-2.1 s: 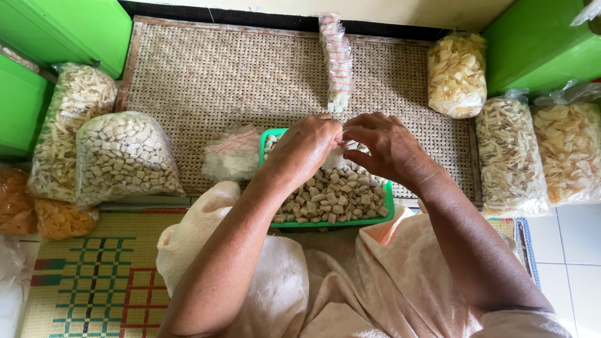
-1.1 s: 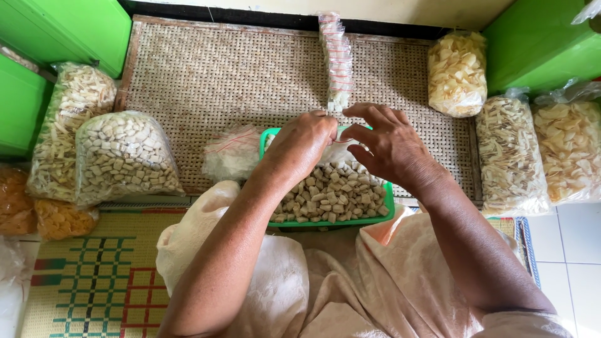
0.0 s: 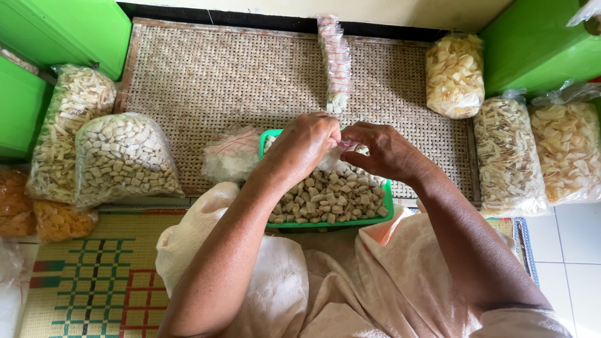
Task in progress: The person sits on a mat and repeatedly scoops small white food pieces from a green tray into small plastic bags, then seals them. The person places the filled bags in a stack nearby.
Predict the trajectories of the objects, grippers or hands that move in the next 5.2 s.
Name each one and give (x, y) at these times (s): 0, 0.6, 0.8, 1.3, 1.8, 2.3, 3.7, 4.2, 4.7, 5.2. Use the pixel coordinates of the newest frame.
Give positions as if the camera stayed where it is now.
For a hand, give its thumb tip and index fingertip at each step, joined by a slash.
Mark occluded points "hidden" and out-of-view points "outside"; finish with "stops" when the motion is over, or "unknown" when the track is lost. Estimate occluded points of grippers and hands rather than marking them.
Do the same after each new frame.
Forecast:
small clear zip bag with red stripe: (335, 156) (335, 153) (337, 144) (341, 137) (346, 131) (353, 118) (358, 136) (342, 146) (338, 128) (329, 128)
left hand: (332, 143)/(328, 147) (331, 144)/(332, 143) (321, 147)/(334, 106) (333, 158)/(344, 125) (336, 154)/(338, 135) (343, 134)/(341, 118) (358, 152)/(358, 128) (336, 147)/(345, 133) (315, 135)/(321, 126) (307, 128)/(319, 127)
right hand: (342, 155)/(336, 143) (345, 157)/(340, 151) (347, 151)/(340, 146) (349, 148)/(344, 141) (353, 144)/(356, 135) (359, 137)/(361, 129) (367, 141)/(357, 139) (346, 150)/(343, 151) (361, 107)/(359, 96) (321, 179)/(317, 171)

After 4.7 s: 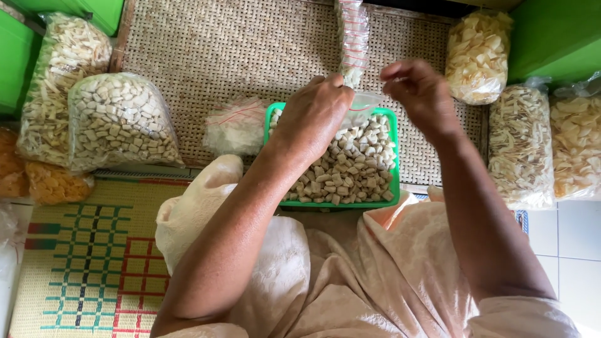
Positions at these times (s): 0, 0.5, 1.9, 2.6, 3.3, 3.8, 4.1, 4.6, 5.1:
small clear zip bag with red stripe: (360, 109) (352, 109) (360, 122) (364, 131) (360, 133) (370, 125) (371, 125) (367, 125) (363, 116)
small handful of white food pieces: hidden hidden (391, 99) (370, 117) hidden hidden hidden hidden hidden
left hand: (333, 115)/(341, 105) (327, 107)/(340, 107) (339, 114)/(343, 123) (346, 128)/(350, 127) (344, 128)/(355, 121) (353, 126)/(353, 127) (359, 122)/(356, 122) (356, 121)/(355, 125) (347, 111)/(346, 114)
right hand: (386, 88)/(385, 75) (329, 161)/(326, 152) (393, 111)/(391, 87) (373, 118)/(377, 111) (374, 122)/(373, 119) (394, 110)/(397, 96) (375, 137)/(377, 118) (366, 136)/(366, 124) (351, 163)/(341, 158)

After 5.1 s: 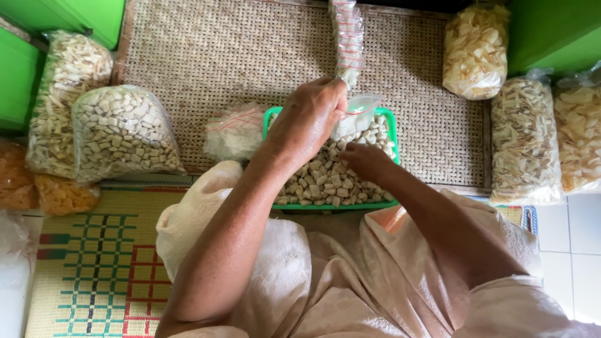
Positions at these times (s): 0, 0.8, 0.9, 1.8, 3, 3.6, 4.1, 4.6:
small clear zip bag with red stripe: (355, 117) (354, 119) (355, 119) (356, 128) (356, 132) stops
left hand: (339, 113)/(337, 116) (339, 117)/(335, 119) (339, 118)/(335, 120) (343, 123)/(339, 125) (344, 120)/(341, 123) (344, 121)/(343, 123) (344, 122)/(347, 126) (346, 119)/(342, 125)
right hand: (350, 164)/(340, 160) (345, 171)/(335, 164) (345, 169)/(339, 158) (373, 111)/(374, 103) (368, 120)/(363, 119) (373, 120)/(363, 122) (377, 127)/(364, 128) (373, 125)/(361, 124)

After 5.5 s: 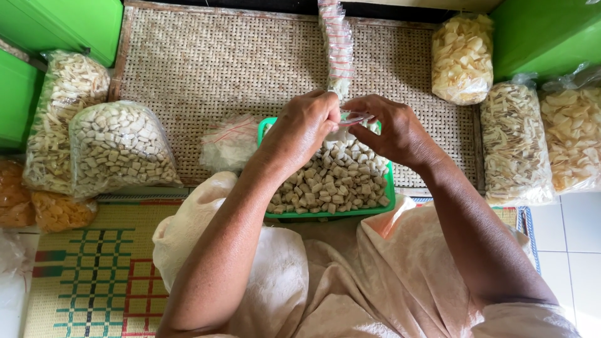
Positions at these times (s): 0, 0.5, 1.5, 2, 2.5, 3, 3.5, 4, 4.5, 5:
small clear zip bag with red stripe: (346, 127) (347, 126) (338, 119) (339, 124) (338, 127) (345, 136) (344, 139) (347, 137) (344, 141) (341, 146)
left hand: (334, 124)/(330, 129) (331, 123)/(328, 125) (321, 119)/(319, 118) (321, 121)/(320, 122) (325, 124)/(321, 123) (332, 131)/(331, 131) (330, 131)/(333, 131) (335, 128)/(334, 130) (337, 132)/(336, 132) (339, 134)/(339, 133)
right hand: (351, 127)/(346, 105) (357, 129)/(352, 101) (333, 194)/(327, 184) (335, 189)/(329, 184) (352, 138)/(356, 139) (364, 118)/(365, 108) (361, 127)/(364, 122) (357, 140)/(356, 125) (356, 133)/(351, 126) (348, 139)/(346, 130)

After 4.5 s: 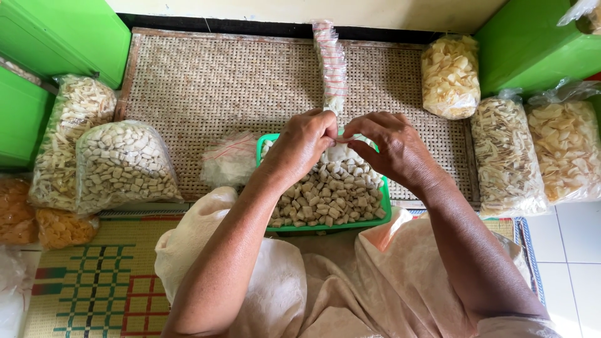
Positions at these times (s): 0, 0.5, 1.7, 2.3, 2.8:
left hand: (332, 143)/(330, 142) (334, 144)/(333, 143) (337, 146)/(336, 139) (337, 143)/(336, 137) (340, 142)/(340, 135)

